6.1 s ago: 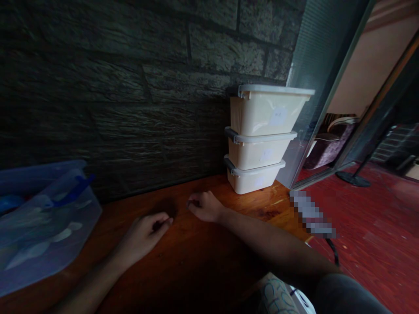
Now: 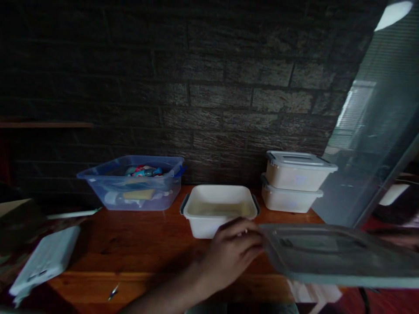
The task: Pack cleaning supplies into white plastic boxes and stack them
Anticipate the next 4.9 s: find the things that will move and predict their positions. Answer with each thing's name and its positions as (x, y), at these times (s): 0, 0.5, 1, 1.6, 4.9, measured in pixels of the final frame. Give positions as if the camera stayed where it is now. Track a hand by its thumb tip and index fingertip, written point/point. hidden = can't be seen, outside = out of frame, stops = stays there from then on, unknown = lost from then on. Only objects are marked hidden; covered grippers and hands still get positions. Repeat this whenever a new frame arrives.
grey box lid with handle: (337, 251) (308, 249) (289, 241) (286, 239) hidden
left hand: (264, 246)/(267, 244) (256, 255)/(267, 250) (259, 261)/(264, 256) (268, 266)/(264, 260) (130, 178)/(130, 179)

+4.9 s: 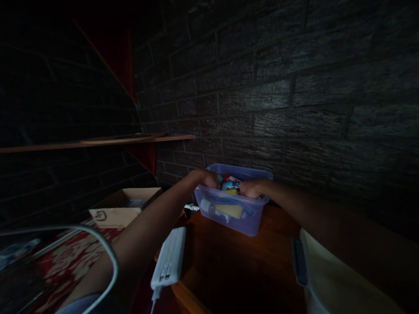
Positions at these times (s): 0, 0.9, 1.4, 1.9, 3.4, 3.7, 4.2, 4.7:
teal cleaning cloth: hidden (269, 157) outside outside (418, 213) (407, 205) outside outside
left hand: (222, 187)/(221, 186) (252, 167)/(255, 148) (384, 165)/(358, 153) (354, 194)/(357, 187) (338, 160)/(325, 147) (327, 153)/(314, 146) (333, 153)/(324, 156) (341, 155)/(334, 154)
right hand: (235, 191)/(238, 189) (311, 102)/(301, 104) outside outside outside outside outside outside

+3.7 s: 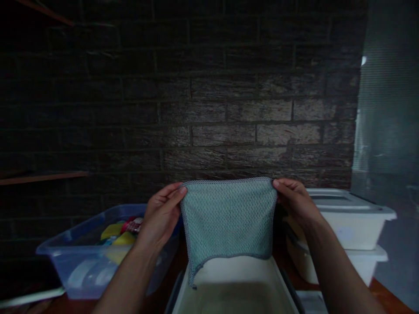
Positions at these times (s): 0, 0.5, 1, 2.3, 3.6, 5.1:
teal cleaning cloth: (229, 220) (235, 222) (241, 217) (231, 219) (232, 216) (232, 265)
left hand: (187, 190)/(184, 184) (190, 189)/(190, 192) (190, 192)/(192, 190) (181, 186)/(181, 184) (184, 187)/(183, 185) (221, 213)/(230, 218)
right hand: (273, 183)/(273, 191) (275, 180)/(279, 190) (278, 179)/(286, 188) (278, 177)/(281, 188) (281, 176)/(285, 188) (237, 220)/(232, 200)

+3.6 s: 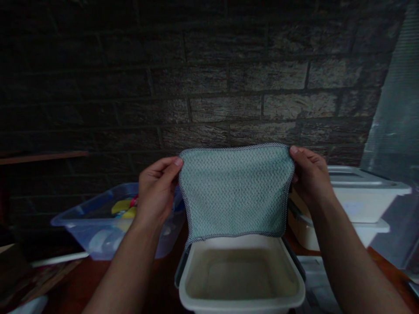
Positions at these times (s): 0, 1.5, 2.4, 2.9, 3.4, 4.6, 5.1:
teal cleaning cloth: (236, 192) (238, 236) (241, 207) (245, 202) (239, 199) (240, 196) (243, 194)
left hand: (184, 162)/(183, 160) (225, 187)/(234, 193) (193, 166)/(197, 166) (183, 163)/(187, 165) (181, 160)/(184, 161) (185, 160)/(186, 162) (188, 162)/(189, 162)
right hand: (291, 149)/(294, 163) (242, 194)/(236, 174) (283, 157)/(279, 166) (295, 152)/(293, 161) (287, 154)/(287, 161) (293, 149)/(293, 157) (291, 149)/(292, 155)

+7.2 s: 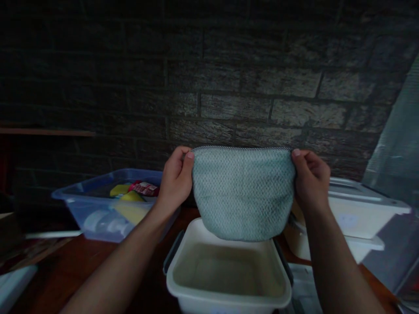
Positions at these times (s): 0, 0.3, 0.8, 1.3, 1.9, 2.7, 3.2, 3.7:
left hand: (193, 154)/(196, 160) (193, 155)/(196, 158) (197, 158)/(198, 161) (217, 173)/(220, 172) (211, 168)/(213, 170) (204, 160)/(206, 160) (201, 159)/(202, 162) (200, 156)/(202, 163)
right hand: (295, 151)/(292, 161) (294, 152)/(290, 164) (285, 154)/(280, 164) (294, 151)/(285, 161) (292, 152)/(287, 163) (290, 152)/(287, 163) unknown

